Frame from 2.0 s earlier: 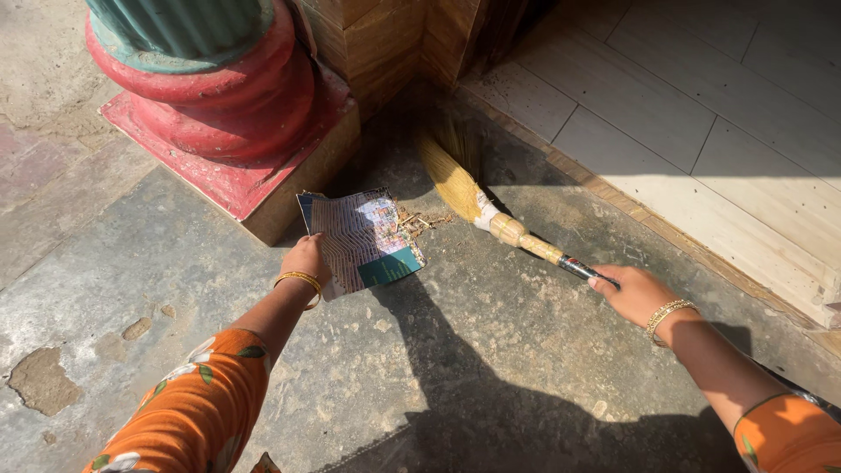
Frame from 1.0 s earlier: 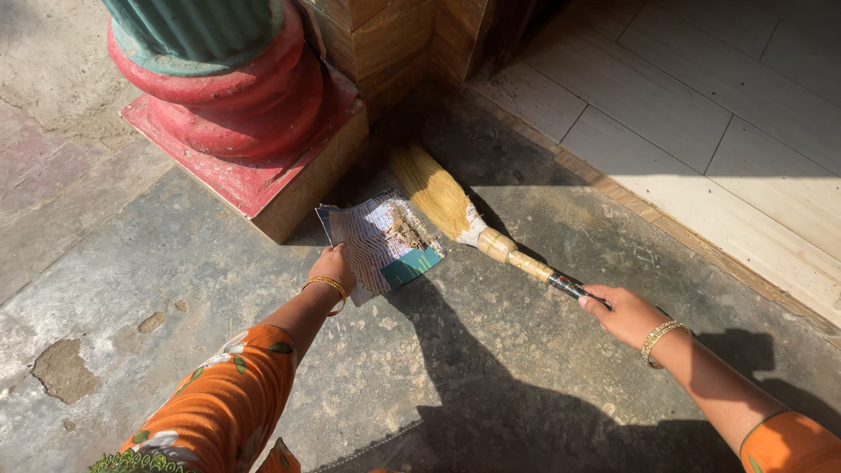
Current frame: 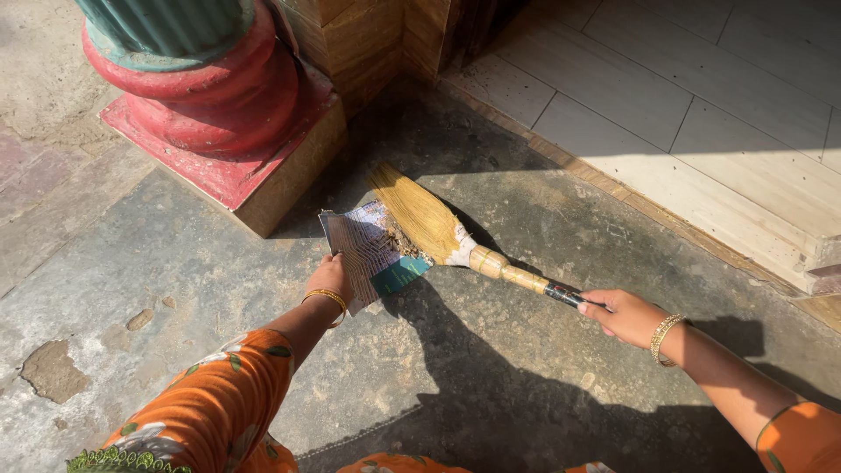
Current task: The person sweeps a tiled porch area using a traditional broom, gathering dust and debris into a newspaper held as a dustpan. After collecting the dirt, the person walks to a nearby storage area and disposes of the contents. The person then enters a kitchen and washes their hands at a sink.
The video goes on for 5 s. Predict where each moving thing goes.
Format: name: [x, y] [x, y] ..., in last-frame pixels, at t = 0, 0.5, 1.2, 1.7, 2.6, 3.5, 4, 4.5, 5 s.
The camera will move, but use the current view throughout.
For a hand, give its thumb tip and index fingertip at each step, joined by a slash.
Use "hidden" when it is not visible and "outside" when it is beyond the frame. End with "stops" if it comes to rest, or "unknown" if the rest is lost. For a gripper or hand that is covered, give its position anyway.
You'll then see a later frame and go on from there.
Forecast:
grass broom with long black handle: [526, 280] [555, 235] [504, 263] [541, 289] [505, 249] [487, 234] [426, 271] [493, 245] [495, 274]
blue and white printed paper sheet: [372, 254] [355, 254] [348, 257] [359, 265] [307, 278] [291, 280] [299, 279] [312, 276] [342, 277]
small pile of dust and debris: [401, 242] [386, 238] [381, 241] [391, 248] [348, 253] [335, 253] [336, 254] [349, 254] [374, 258]
left hand: [343, 285]/[339, 256] [323, 290]/[319, 261] [312, 290]/[310, 258] [322, 300]/[321, 267] [277, 324]/[268, 284] [263, 324]/[252, 282] [268, 317]/[262, 282] [281, 322]/[274, 282] [306, 317]/[303, 283]
right hand: [584, 310]/[578, 302] [609, 273]/[604, 264] [560, 297]/[553, 290] [601, 319]/[599, 310] [554, 281]/[551, 280] [532, 262]/[525, 271] [474, 294]/[470, 305] [548, 271]/[544, 280] [553, 302]/[549, 304]

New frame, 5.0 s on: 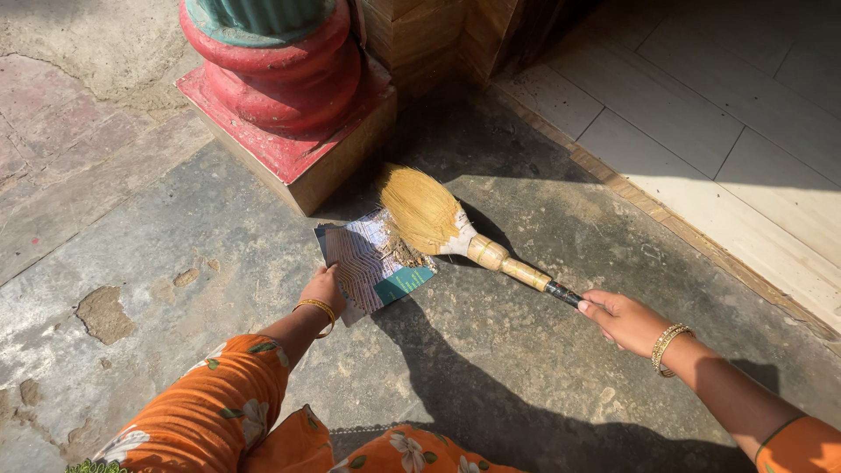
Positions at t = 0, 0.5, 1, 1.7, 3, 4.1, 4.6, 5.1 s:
grass broom with long black handle: [527, 275] [544, 261] [575, 223] [553, 194] [714, 180] hidden hidden outside
blue and white printed paper sheet: [373, 263] [372, 259] [368, 269] [380, 187] hidden hidden hidden hidden
small pile of dust and debris: [402, 250] [408, 241] [407, 250] [429, 158] outside hidden hidden hidden
left hand: [335, 296]/[335, 263] [346, 290]/[344, 262] [333, 301]/[337, 273] [344, 237]/[340, 203] unknown
right hand: [583, 309]/[577, 310] [591, 295]/[590, 297] [619, 259]/[625, 255] [604, 236]/[603, 218] outside unknown

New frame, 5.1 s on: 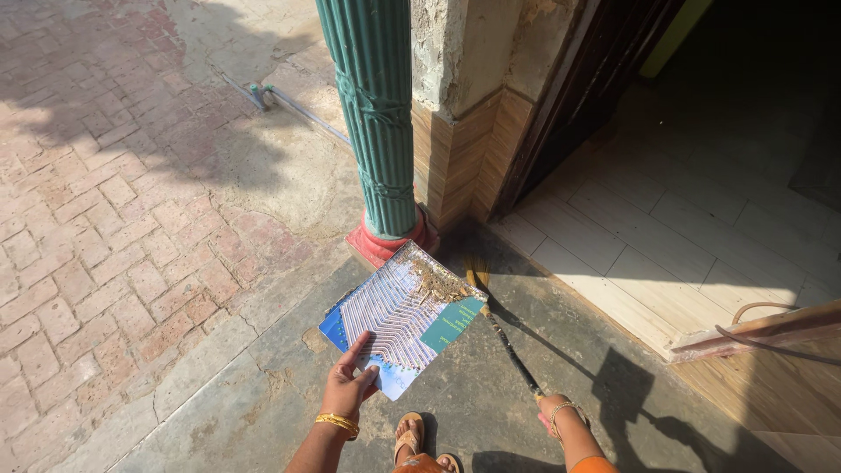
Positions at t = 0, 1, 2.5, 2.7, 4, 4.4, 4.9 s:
grass broom with long black handle: [501, 335] [467, 325] [297, 382] [288, 362] [286, 328] [234, 230] [225, 151]
blue and white printed paper sheet: [402, 318] [346, 340] [143, 459] [122, 445] [123, 324] [57, 249] [52, 147]
small pile of dust and debris: [438, 282] [381, 298] [193, 405] [171, 393] [162, 280] [94, 210] [82, 118]
left hand: [375, 369]/[368, 334] [328, 396]/[315, 363] outside outside [101, 385]/[90, 353] [26, 293]/[21, 270] [28, 182]/[23, 164]
right hand: [534, 397]/[533, 408] [508, 392]/[515, 392] [321, 462]/[321, 471] [335, 455]/[345, 457] [308, 371]/[304, 384] [265, 285]/[278, 286] [240, 201]/[242, 211]

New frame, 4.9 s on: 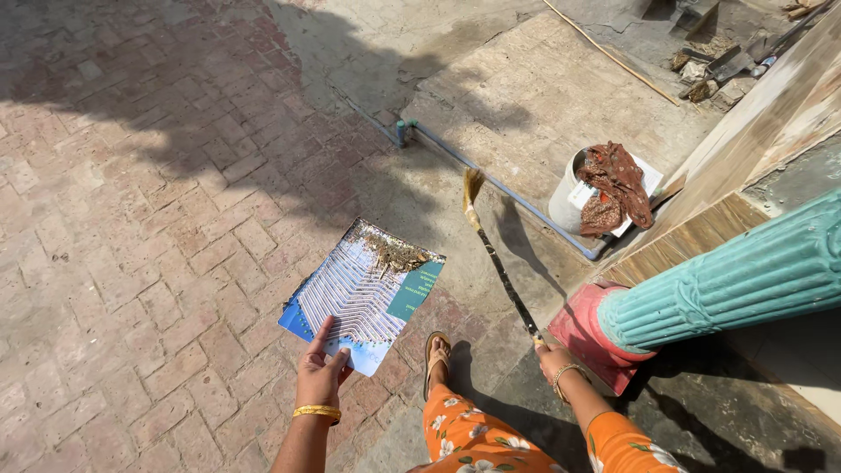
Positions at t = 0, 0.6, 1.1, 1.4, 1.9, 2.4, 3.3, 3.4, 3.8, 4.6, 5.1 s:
grass broom with long black handle: [498, 267] [365, 54] outside outside outside outside outside outside outside outside outside
blue and white printed paper sheet: [363, 294] [309, 100] outside outside outside outside outside outside outside outside outside
small pile of dust and debris: [394, 254] [330, 68] outside outside outside outside outside outside outside outside hidden
left hand: [347, 349]/[330, 318] [302, 136]/[289, 118] [252, 11]/outside outside outside outside outside outside outside outside outside
right hand: [533, 340]/[531, 350] [399, 119]/[403, 123] [339, 7]/[345, 10] outside outside outside outside outside outside outside outside

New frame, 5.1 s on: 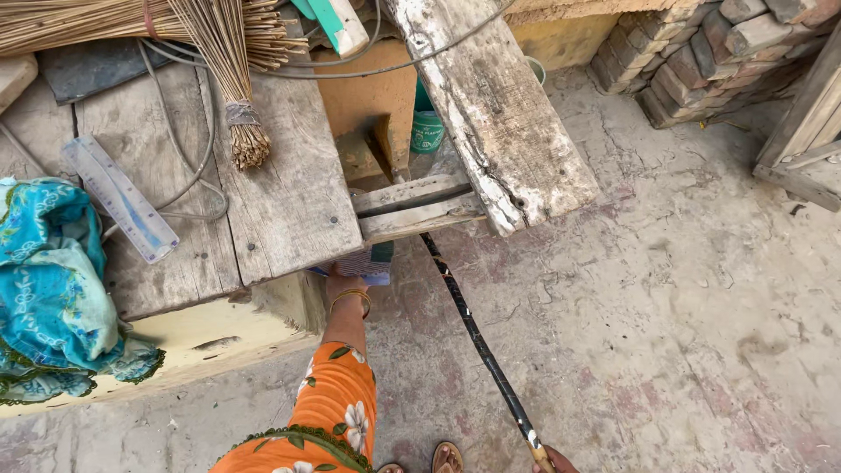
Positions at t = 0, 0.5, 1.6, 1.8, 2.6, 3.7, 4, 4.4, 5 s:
grass broom with long black handle: [460, 302] [481, 308] [545, 446] [521, 463] outside [634, 139] [510, 10] outside outside
blue and white printed paper sheet: [361, 263] [339, 273] [436, 466] outside outside [484, 262] [469, 101] outside outside
left hand: [364, 268]/[343, 261] [337, 294]/[318, 272] outside/[401, 431] outside outside [485, 341]/[451, 256] [491, 196]/[447, 121] [452, 77]/[406, 14] [448, 3]/outside
right hand: [520, 439]/[524, 426] outside/[608, 463] outside outside outside outside/[636, 454] [610, 320]/[609, 297] [572, 184]/[578, 170] [558, 171]/[570, 159]

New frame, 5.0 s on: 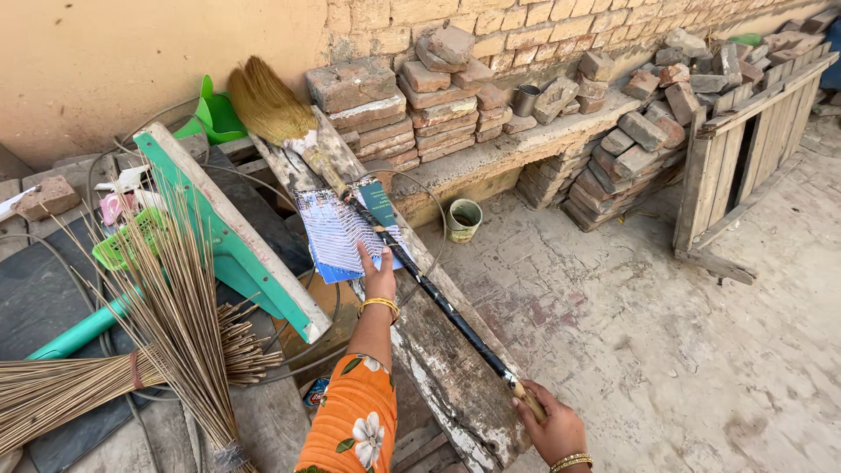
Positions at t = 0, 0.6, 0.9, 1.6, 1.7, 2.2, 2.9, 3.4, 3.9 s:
blue and white printed paper sheet: [350, 229] [359, 236] [363, 234] [377, 238] [377, 238] [377, 238] hidden hidden hidden
left hand: [392, 251]/[358, 245] [373, 290]/[336, 283] [380, 293]/[347, 285] [427, 385]/[407, 352] [425, 404]/[403, 371] outside unknown
right hand: [515, 399]/[523, 379] [500, 405]/[503, 382] [491, 391]/[488, 367] [488, 390]/[486, 365] [488, 388]/[486, 365] [428, 393]/[435, 359] outside unknown

